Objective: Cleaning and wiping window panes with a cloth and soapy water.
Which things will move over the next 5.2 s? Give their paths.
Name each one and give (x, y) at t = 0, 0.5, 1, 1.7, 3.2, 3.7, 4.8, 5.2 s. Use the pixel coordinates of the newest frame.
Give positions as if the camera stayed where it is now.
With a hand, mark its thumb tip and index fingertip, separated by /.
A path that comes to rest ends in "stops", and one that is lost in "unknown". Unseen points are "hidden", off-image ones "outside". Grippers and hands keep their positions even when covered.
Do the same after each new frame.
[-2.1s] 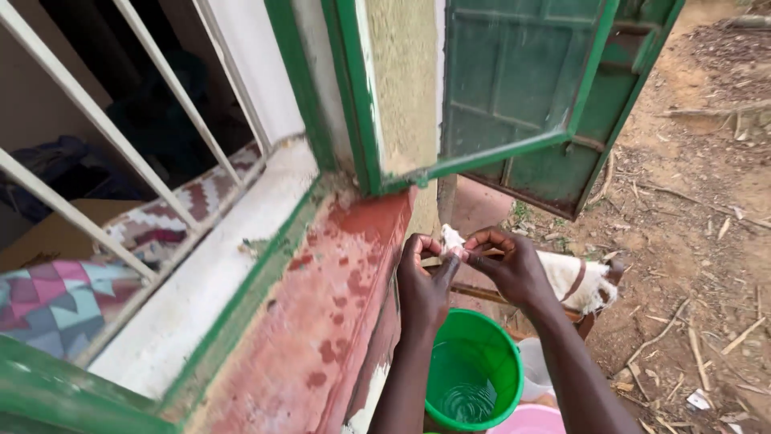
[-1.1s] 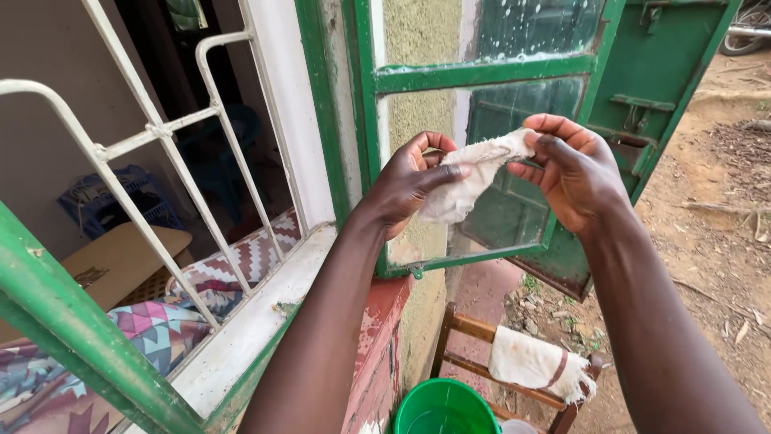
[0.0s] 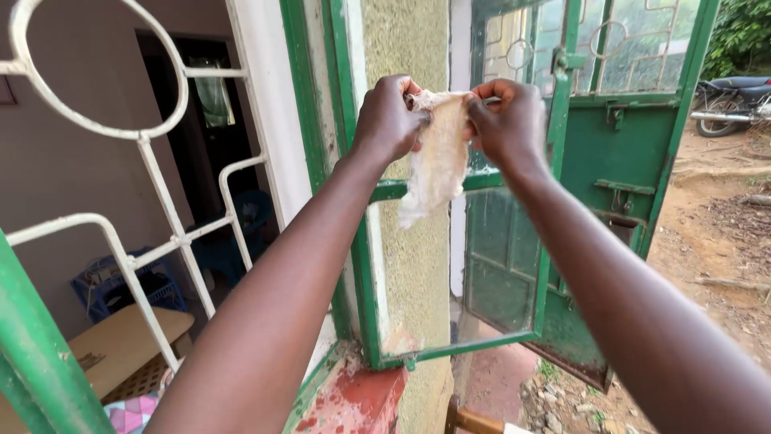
small beige rag: (436, 157) (452, 70) (455, 28) outside (510, 110) (498, 158) (399, 30) (485, 105)
left hand: (432, 118)/(424, 109) (403, 67)/(393, 59) outside/(330, 10) outside/(332, 25) (335, 22)/(327, 39) (347, 42)/(328, 43) (342, 124)/(352, 142) (344, 123)/(352, 142)
right hand: (467, 102)/(469, 103) (411, 90)/(447, 33) (410, 50)/outside (382, 0)/outside (495, 114)/(513, 75) (478, 165)/(501, 137) (395, 49)/outside (475, 117)/(489, 67)

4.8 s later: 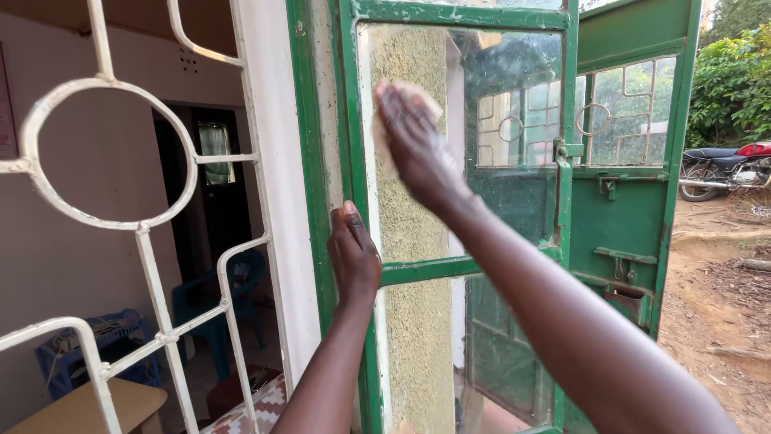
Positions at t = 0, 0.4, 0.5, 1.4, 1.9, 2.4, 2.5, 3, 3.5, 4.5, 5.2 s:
small beige rag: (407, 118) (493, 186) (468, 196) (514, 147) (449, 225) (443, 233) (427, 235) (395, 160) (487, 118) (527, 82) (508, 220)
left hand: (350, 206)/(359, 222) (353, 205)/(359, 222) (353, 204)/(361, 222) (355, 206)/(362, 224) (430, 201)/(405, 166) (439, 174)/(433, 172) (435, 175)/(436, 173) (374, 119)/(347, 95) (348, 105)/(322, 112) (345, 129)/(337, 143) (347, 137)/(332, 138)
right hand: (403, 135)/(386, 88) (483, 197)/(496, 152) (463, 219)/(464, 168) (491, 146)/(529, 109) (467, 179)/(450, 170) (465, 211)/(462, 193) (433, 240)/(437, 210) (387, 155)/(410, 101) (459, 122)/(480, 89) (502, 74)/(511, 40) (482, 230)/(496, 199)

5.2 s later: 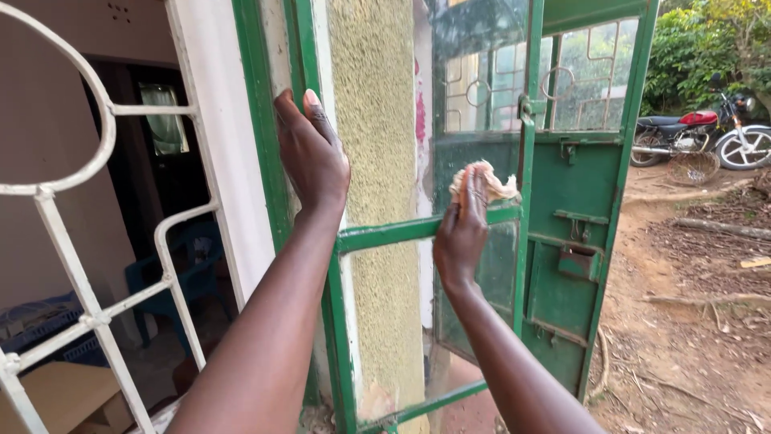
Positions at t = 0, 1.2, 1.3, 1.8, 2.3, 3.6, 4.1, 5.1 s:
small beige rag: (482, 186) (437, 324) (445, 348) outside outside outside hidden hidden
left hand: (314, 96)/(297, 97) (433, 299)/(424, 301) (439, 312)/(430, 309) (466, 400)/(463, 385) outside outside outside outside
right hand: (456, 197)/(470, 165) (458, 287)/(452, 278) (464, 309)/(457, 300) (487, 425)/(472, 415) outside outside outside outside

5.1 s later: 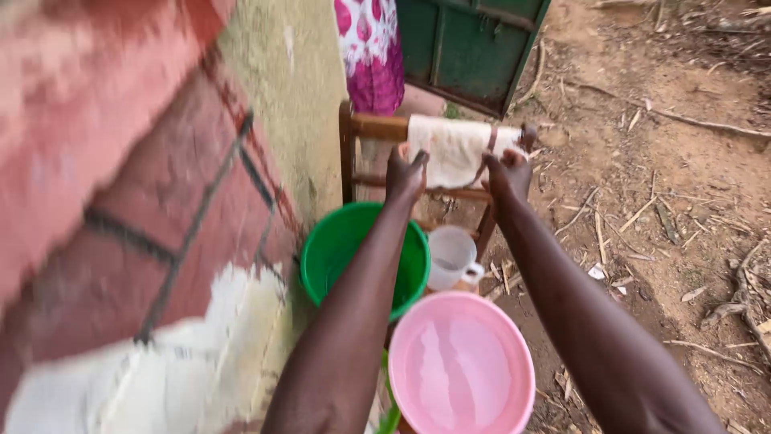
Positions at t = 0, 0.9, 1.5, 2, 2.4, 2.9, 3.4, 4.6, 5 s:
cream towel with brown stripe: (458, 151) (451, 78) outside outside outside outside outside outside outside
left hand: (428, 148)/(414, 144) (439, 153)/(436, 156) (402, 106)/(398, 92) (346, 61)/(342, 42) outside outside unknown
right hand: (487, 155)/(500, 152) (494, 134)/(487, 149) (505, 92)/(509, 81) (477, 17)/outside outside outside outside outside outside

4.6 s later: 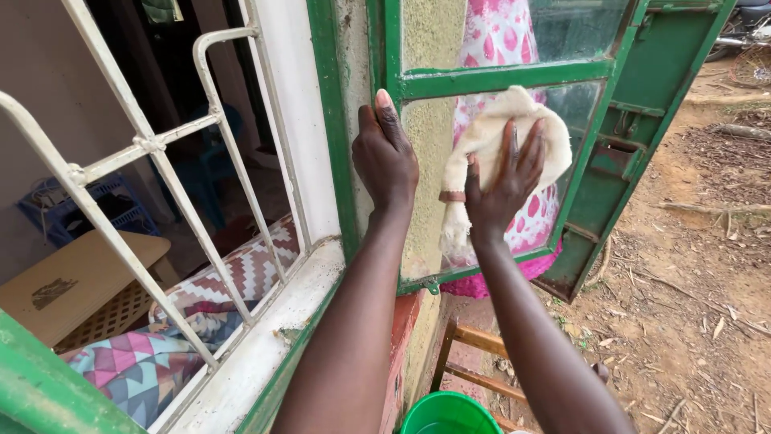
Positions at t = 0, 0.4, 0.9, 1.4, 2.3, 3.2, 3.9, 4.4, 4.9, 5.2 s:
cream towel with brown stripe: (504, 151) (494, 158) (508, 156) (472, 171) (521, 165) (567, 158) (528, 198) (452, 158) (444, 176) (455, 156)
right hand: (464, 156)/(505, 123) (442, 167)/(467, 135) (488, 151)/(526, 128) (462, 184)/(476, 155) (510, 165)/(535, 146) (565, 160)/(590, 131) (515, 195)/(542, 179) (431, 174)/(438, 137) (431, 186)/(430, 150) (440, 185)/(447, 148)

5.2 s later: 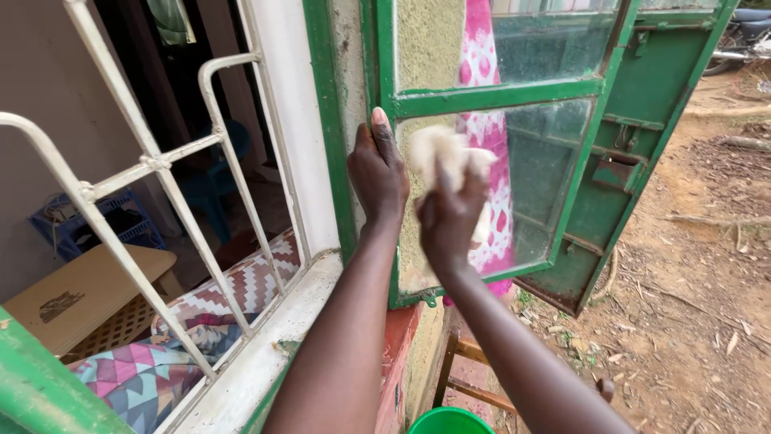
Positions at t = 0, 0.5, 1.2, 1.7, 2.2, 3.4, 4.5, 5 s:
cream towel with brown stripe: (448, 169) (440, 198) (456, 182) (443, 191) (534, 201) (460, 254) (457, 275) (516, 252)
left hand: (378, 113)/(386, 138) (376, 113)/(384, 137) (378, 115)/(384, 141) (378, 117)/(384, 143) (383, 118)/(388, 147) (384, 119)/(388, 148) (377, 121)/(381, 148) (379, 121)/(383, 154)
right hand: (433, 197)/(440, 160) (416, 220)/(421, 185) (441, 202)/(456, 163) (422, 204)/(434, 169) (526, 195)/(546, 166) (445, 269)/(438, 246) (456, 300)/(423, 289) (508, 250)/(527, 224)

